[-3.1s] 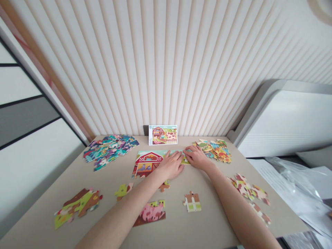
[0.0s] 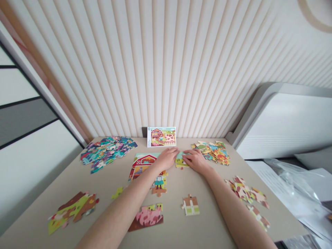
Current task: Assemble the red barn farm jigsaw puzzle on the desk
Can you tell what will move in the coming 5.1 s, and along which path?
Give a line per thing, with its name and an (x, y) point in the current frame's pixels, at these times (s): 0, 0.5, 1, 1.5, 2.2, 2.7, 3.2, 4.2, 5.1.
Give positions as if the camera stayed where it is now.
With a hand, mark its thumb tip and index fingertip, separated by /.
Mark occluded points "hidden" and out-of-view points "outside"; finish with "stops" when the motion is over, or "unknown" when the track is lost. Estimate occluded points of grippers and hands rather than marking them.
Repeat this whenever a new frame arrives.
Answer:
right hand: (184, 158)/(182, 158) (182, 161)/(180, 160) (184, 160)/(181, 155) (181, 158)/(180, 154) (180, 156)/(178, 151) (179, 158)/(178, 153) (180, 157)/(180, 152) (180, 158)/(179, 149) (186, 157)/(183, 156)

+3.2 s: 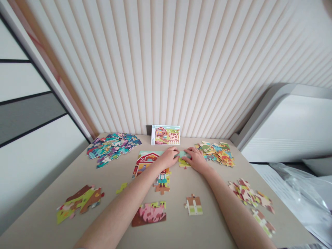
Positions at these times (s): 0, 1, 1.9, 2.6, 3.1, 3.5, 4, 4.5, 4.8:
left hand: (179, 156)/(181, 156) (180, 157)/(185, 155) (181, 157)/(186, 154) (184, 161)/(186, 155) (185, 162)/(186, 154) (172, 147)/(177, 144) (165, 164)/(169, 155) (165, 165)/(172, 157) (165, 165)/(172, 157)
right hand: (184, 156)/(183, 151) (183, 157)/(183, 148) (189, 157)/(186, 156) (187, 160)/(185, 159) (192, 165)/(190, 156) (191, 165)/(190, 157) (191, 166)/(190, 159) (189, 165)/(187, 156) (178, 168)/(175, 156)

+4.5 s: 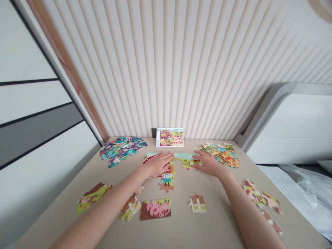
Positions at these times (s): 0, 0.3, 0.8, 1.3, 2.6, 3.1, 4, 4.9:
left hand: (169, 165)/(176, 157) (169, 165)/(176, 158) (170, 165)/(176, 158) (170, 165)/(176, 158) (140, 177)/(146, 166) (124, 206)/(130, 193) (125, 198)/(130, 186) (130, 197)/(136, 185)
right hand: (193, 165)/(191, 157) (182, 168)/(179, 157) (182, 169)/(179, 157) (183, 167)/(181, 155) (190, 165)/(189, 158) (194, 165)/(192, 159) (199, 165)/(196, 164) (200, 165)/(197, 165)

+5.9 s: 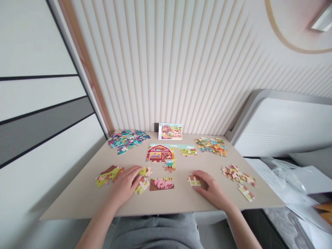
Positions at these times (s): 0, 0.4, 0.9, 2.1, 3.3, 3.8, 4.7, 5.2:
cow-spotted puzzle piece: hidden hidden hidden (183, 170) (195, 163) stops
yellow-green puzzle piece: hidden hidden hidden hidden hidden (234, 173) (211, 167) (182, 174)
right hand: (197, 186)/(194, 173) (196, 186)/(194, 174) (208, 177)/(205, 172) (193, 167)/(191, 158) (197, 169)/(194, 166) (231, 174)/(234, 167) (204, 163)/(206, 165) (186, 172)/(184, 168)

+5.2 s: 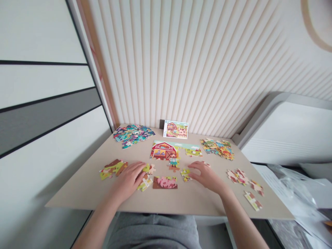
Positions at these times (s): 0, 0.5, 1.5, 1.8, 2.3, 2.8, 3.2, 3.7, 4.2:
yellow-green puzzle piece: (186, 175) (187, 176) (193, 166) (194, 167) (194, 167) (188, 153) (183, 151) (181, 151) (180, 150)
right hand: (190, 173)/(188, 169) (189, 181)/(187, 173) (197, 171)/(194, 156) (197, 173)/(195, 160) (198, 173)/(196, 162) (187, 157)/(189, 153) (182, 155)/(184, 148) (180, 154)/(181, 149) (181, 153)/(180, 150)

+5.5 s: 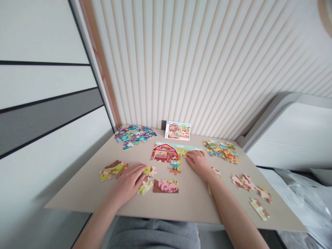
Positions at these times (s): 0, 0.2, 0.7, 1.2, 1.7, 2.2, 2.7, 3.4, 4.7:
brown and green puzzle piece: (111, 172) (111, 172) (111, 172) (111, 172) (111, 172) (111, 172) (116, 172) (105, 168) (113, 173)
left hand: (144, 176)/(148, 167) (144, 176)/(149, 167) (142, 175)/(148, 168) (132, 184)/(138, 177) (131, 184)/(137, 177) (134, 200)/(142, 196) (122, 178)/(124, 164) (109, 168)/(106, 161) (115, 177)/(114, 168)
right hand: (187, 157)/(185, 154) (185, 157)/(182, 152) (196, 153)/(194, 151) (219, 176)/(218, 169) (218, 178)/(220, 172) (222, 177)/(220, 174) (222, 177)/(220, 175) (222, 177)/(220, 174) (237, 180)/(234, 180)

